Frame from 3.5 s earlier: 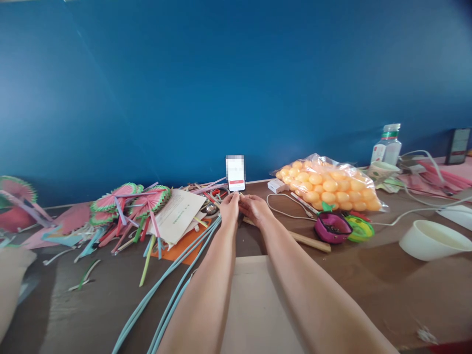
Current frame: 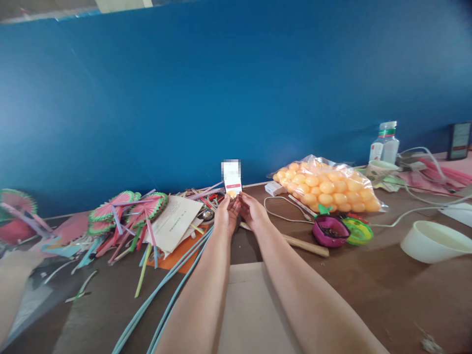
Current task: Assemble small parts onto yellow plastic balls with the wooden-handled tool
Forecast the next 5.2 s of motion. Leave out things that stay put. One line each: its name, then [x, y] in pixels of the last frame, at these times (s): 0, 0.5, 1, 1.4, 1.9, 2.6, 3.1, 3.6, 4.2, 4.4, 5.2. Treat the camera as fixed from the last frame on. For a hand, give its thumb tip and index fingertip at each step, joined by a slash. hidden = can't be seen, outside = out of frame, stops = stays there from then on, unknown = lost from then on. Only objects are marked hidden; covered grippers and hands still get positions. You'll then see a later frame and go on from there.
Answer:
wooden-handled hammer: [294, 242] [294, 242] [294, 242] [294, 242] [294, 242] [294, 242] [295, 243] [284, 228] [277, 222] stops
left hand: [228, 195]/[232, 195] [229, 193]/[230, 190] [230, 193]/[230, 189] [231, 193]/[231, 191] [231, 193]/[230, 191] [233, 192]/[230, 190] [220, 197]/[220, 196] [223, 196]/[221, 195] [227, 196]/[227, 195] stops
right hand: [241, 196]/[241, 193] [240, 193]/[240, 189] [236, 195]/[236, 187] [234, 196]/[236, 188] [234, 196]/[235, 188] [238, 194]/[235, 190] [243, 226]/[244, 217] [248, 203]/[245, 198] [244, 200]/[240, 193] stops

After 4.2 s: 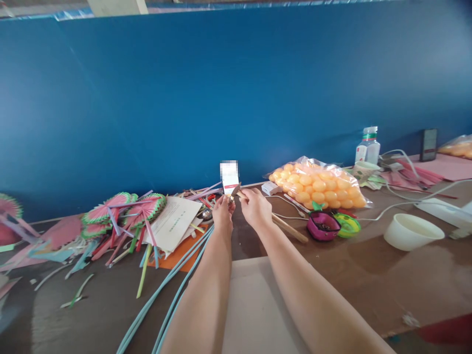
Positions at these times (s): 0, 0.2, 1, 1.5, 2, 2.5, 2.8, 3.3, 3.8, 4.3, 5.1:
small yellow plastic ball: [227, 199] [227, 199] [227, 199] [227, 199] [227, 199] [227, 198] [226, 198] [230, 197] [239, 195] [240, 194] [237, 197]
wooden-handled hammer: [276, 218] [276, 219] [275, 219] [275, 220] [274, 221] [272, 221] [277, 229] [286, 233] [277, 237] stops
left hand: [226, 196]/[226, 194] [225, 196]/[226, 195] [226, 197]/[226, 196] [227, 197]/[226, 196] [227, 197]/[227, 197] [227, 197]/[226, 197] [223, 196]/[219, 197] [226, 196]/[225, 195] [237, 194]/[235, 192] [240, 194]/[236, 190] [229, 196]/[232, 197]
right hand: [243, 199]/[239, 193] [244, 199]/[239, 193] [243, 200]/[238, 194] [243, 201]/[239, 195] [242, 201]/[238, 196] [242, 203]/[239, 198] [247, 211]/[246, 208] [245, 217]/[245, 216] [240, 197]/[237, 194] [241, 196]/[239, 193] [254, 160]/[253, 158]

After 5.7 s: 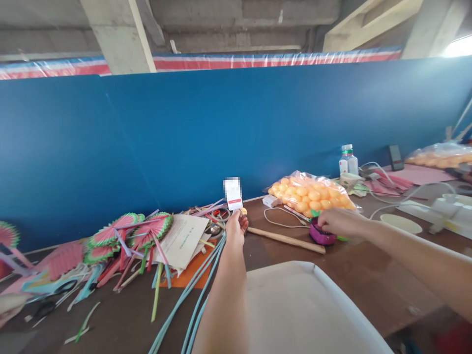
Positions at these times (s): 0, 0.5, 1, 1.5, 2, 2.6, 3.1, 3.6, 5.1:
right hand: [327, 227]/[331, 231] [333, 230]/[329, 233] [332, 231]/[327, 233] [323, 225]/[322, 226] [304, 200]/[303, 202] [247, 203]/[250, 201] [247, 208]/[248, 207] stops

